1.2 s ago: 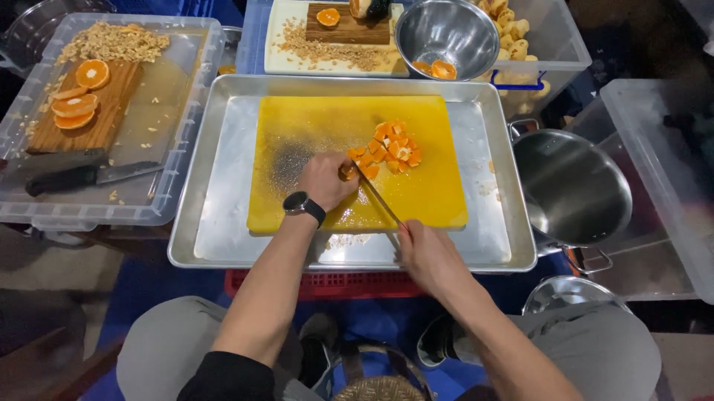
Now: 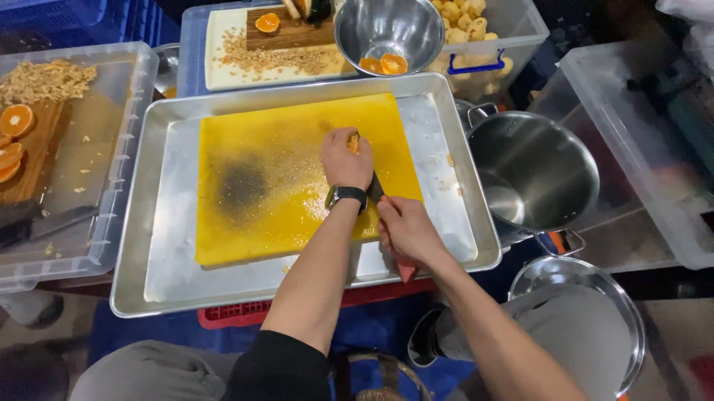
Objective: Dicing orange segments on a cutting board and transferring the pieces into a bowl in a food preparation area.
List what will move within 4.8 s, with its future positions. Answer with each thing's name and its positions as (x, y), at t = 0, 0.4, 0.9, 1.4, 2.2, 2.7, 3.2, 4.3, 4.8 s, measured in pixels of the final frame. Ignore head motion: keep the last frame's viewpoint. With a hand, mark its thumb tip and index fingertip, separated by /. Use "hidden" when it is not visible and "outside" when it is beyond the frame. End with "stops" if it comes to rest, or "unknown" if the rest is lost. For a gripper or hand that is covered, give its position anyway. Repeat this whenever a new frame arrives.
red-handled knife: (386, 214) (375, 195) (539, 198) (550, 215) (473, 205) (404, 210) (523, 209) (410, 161) (411, 165)
pile of diced orange: (354, 143) (329, 135) (503, 110) (497, 207) stops
left hand: (361, 140)/(355, 131) (346, 127)/(340, 117) (519, 109)/(517, 96) (528, 138)/(524, 137) (378, 196)/(366, 164) (350, 143)/(351, 137) (472, 113)/(489, 94) (394, 72)/(380, 44) (401, 67)/(401, 61)
right hand: (381, 203)/(372, 219) (378, 193)/(367, 206) (536, 189)/(529, 210) (549, 218)/(543, 231) (485, 182)/(482, 174) (409, 212)/(400, 224) (529, 217)/(513, 218) (425, 189)/(422, 173) (431, 189)/(429, 171)

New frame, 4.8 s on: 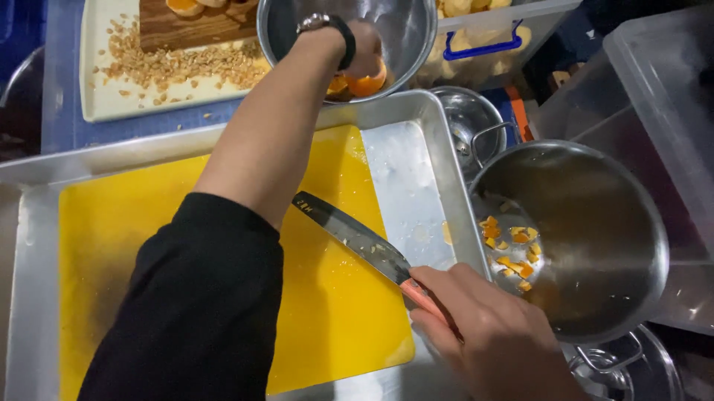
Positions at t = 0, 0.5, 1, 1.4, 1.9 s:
red-handled knife: (388, 265) (392, 262) (394, 264) (403, 255) (318, 361)
stack of orange slices: (364, 78) (350, 74) (357, 74) (352, 24) (137, 286)
left hand: (375, 68)/(374, 56) (352, 97)/(338, 60) (373, 77)/(352, 65) (360, 20)/(344, 3) (163, 258)/(151, 250)
right hand: (420, 310)/(416, 279) (419, 317)/(414, 287) (421, 320)/(415, 283) (427, 313)/(428, 270) (337, 395)/(349, 350)

